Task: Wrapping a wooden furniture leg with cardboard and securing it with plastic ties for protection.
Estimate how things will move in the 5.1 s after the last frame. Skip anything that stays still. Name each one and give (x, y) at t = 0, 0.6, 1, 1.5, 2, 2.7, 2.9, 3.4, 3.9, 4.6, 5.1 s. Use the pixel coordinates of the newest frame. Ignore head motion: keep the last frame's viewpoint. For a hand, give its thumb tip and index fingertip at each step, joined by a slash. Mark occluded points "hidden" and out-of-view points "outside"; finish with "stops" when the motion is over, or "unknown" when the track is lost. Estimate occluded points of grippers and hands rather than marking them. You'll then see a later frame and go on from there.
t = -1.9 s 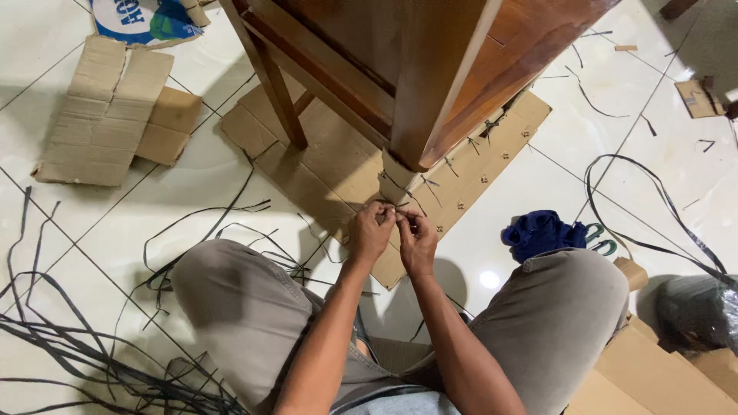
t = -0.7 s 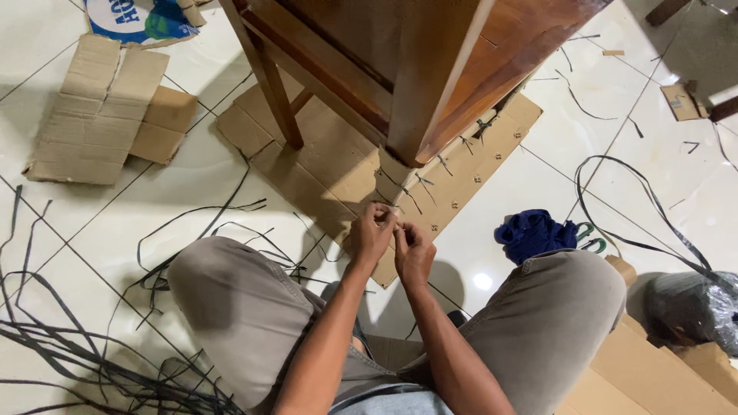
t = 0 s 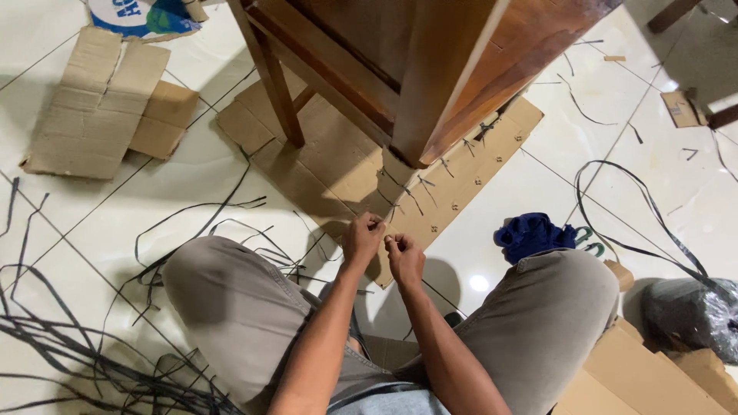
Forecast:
short black plastic tie: hidden hidden hidden hidden (288, 261) (343, 239) (345, 234) (342, 234) (365, 224) (406, 222) (404, 215)
left hand: (383, 225)/(380, 223) (357, 249)/(350, 246) (345, 270)/(330, 266) (341, 277)/(335, 275) (309, 255)/(291, 256) (328, 227)/(323, 218) (332, 221)/(325, 217) (318, 213)/(314, 215) (334, 202)/(330, 201) (374, 203)/(366, 196) (375, 195)/(381, 204)
right hand: (389, 239)/(389, 242) (365, 261)/(365, 258) (353, 267)/(354, 265) (354, 270)/(355, 266) (355, 271)/(356, 267) (363, 253)/(361, 255) (362, 239)/(356, 237) (358, 243)/(357, 247) (388, 237)/(391, 243) (442, 242)/(441, 242) (428, 226)/(426, 229)

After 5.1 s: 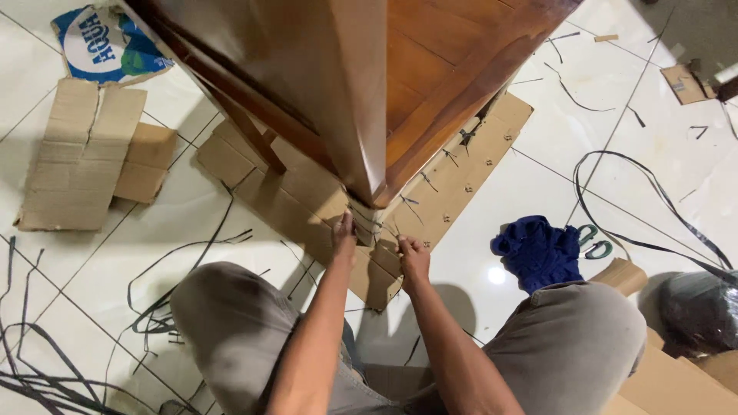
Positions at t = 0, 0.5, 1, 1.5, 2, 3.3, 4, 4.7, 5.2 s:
short black plastic tie: (376, 227) (374, 230) (374, 237) (369, 246) stops
left hand: (346, 210)/(354, 218) (349, 214)/(354, 216) (356, 229)/(357, 228) (359, 244)/(360, 244) (369, 243)/(366, 242) (369, 253)/(370, 245) (358, 241)/(355, 242) (361, 243)/(366, 244) (366, 251)/(364, 247)
right hand: (400, 237)/(399, 240) (392, 229)/(390, 231) (388, 240)/(387, 241) (378, 251)/(377, 252) (367, 258)/(367, 261) (370, 247)/(370, 247) (365, 251)/(366, 251) (368, 250)/(367, 247) (366, 256)/(366, 251)

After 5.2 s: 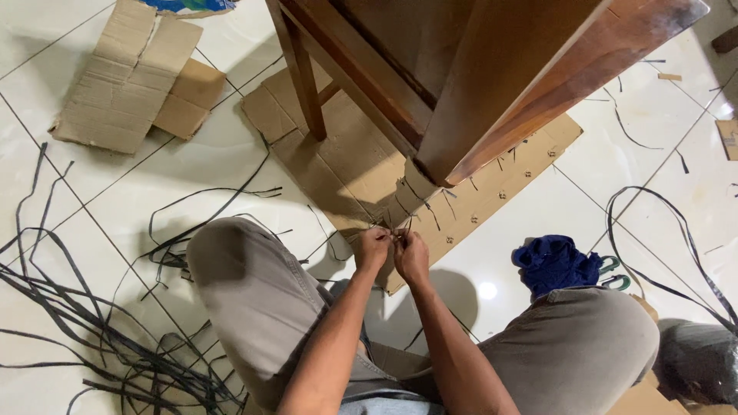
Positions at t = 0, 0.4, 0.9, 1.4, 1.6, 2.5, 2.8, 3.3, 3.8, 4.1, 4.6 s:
left hand: (392, 238)/(391, 233) (386, 231)/(383, 230) (380, 223)/(380, 223) (377, 222)/(378, 221) (374, 222)/(376, 219) (396, 235)/(396, 234) (397, 236)/(396, 232) (394, 238)/(394, 235) (391, 227)/(388, 227) (382, 217)/(385, 217) (394, 220)/(391, 223)
right hand: (395, 241)/(395, 236) (401, 239)/(403, 235) (410, 237)/(410, 238) (398, 245)/(396, 236) (394, 249)/(391, 240) (408, 236)/(406, 234) (396, 244)/(393, 248) (396, 228)/(397, 230) stops

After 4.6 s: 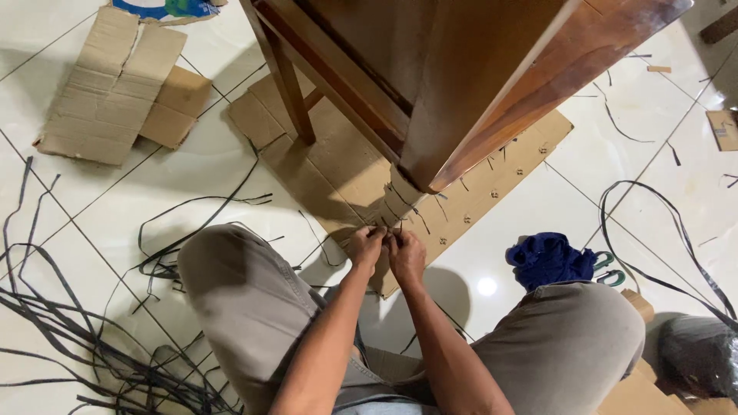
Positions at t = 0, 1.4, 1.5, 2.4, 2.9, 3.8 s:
left hand: (386, 227)/(384, 230) (383, 238)/(382, 237) (382, 237)/(382, 236) (373, 226)/(374, 226) (378, 220)/(379, 216) (375, 209)/(378, 210)

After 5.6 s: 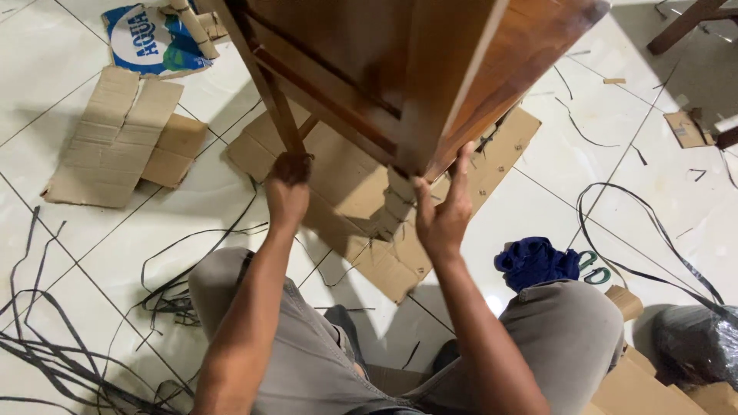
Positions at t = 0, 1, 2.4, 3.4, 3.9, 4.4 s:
wooden chair: (404, 75) (394, 64) (441, 73) (449, 80) (464, 78) (477, 84)
left hand: (295, 162)/(299, 155) (276, 56)/(288, 64) (331, 140)/(322, 141) (339, 167)/(332, 177) (384, 175)/(381, 169) (323, 181)/(319, 180)
right hand: (412, 182)/(470, 149) (437, 178)/(491, 148) (511, 144)/(564, 117) (507, 156)/(531, 143) (544, 141)/(580, 136) (388, 184)/(412, 158)

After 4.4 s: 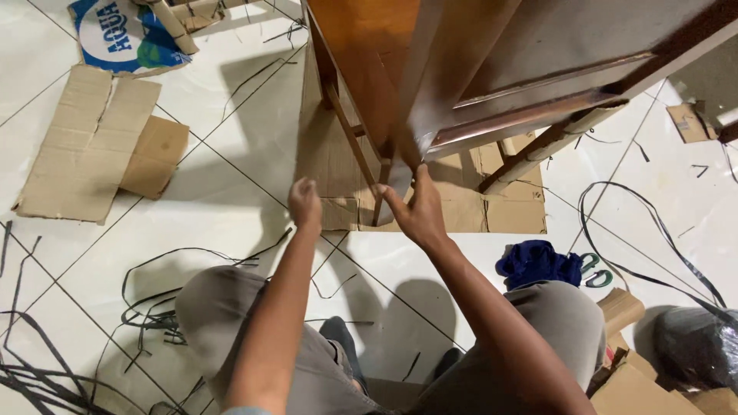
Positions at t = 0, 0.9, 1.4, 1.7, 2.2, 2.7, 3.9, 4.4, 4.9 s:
wooden chair: (473, 81) (447, 86) (448, 99) (451, 99) (435, 87) (447, 102) (446, 117) (418, 112) (409, 105)
large flat cardboard sheet: (432, 161) (437, 173) (407, 183) (409, 188) (395, 184) (389, 199) stops
left hand: (312, 182)/(307, 180) (301, 215)/(299, 217) (335, 261)/(337, 268) (343, 267)/(340, 274) (368, 283)/(363, 283) (395, 307)/(394, 326) (424, 279)/(432, 302) (428, 290)/(438, 306) (458, 303)/(459, 311)
right hand: (378, 190)/(403, 161) (372, 189)/(399, 167) (436, 219)/(458, 193) (436, 220)/(459, 206) (436, 209)/(459, 194) (447, 208)/(477, 208) (455, 217)/(468, 214) (447, 219)/(475, 205) (501, 311)/(514, 310)

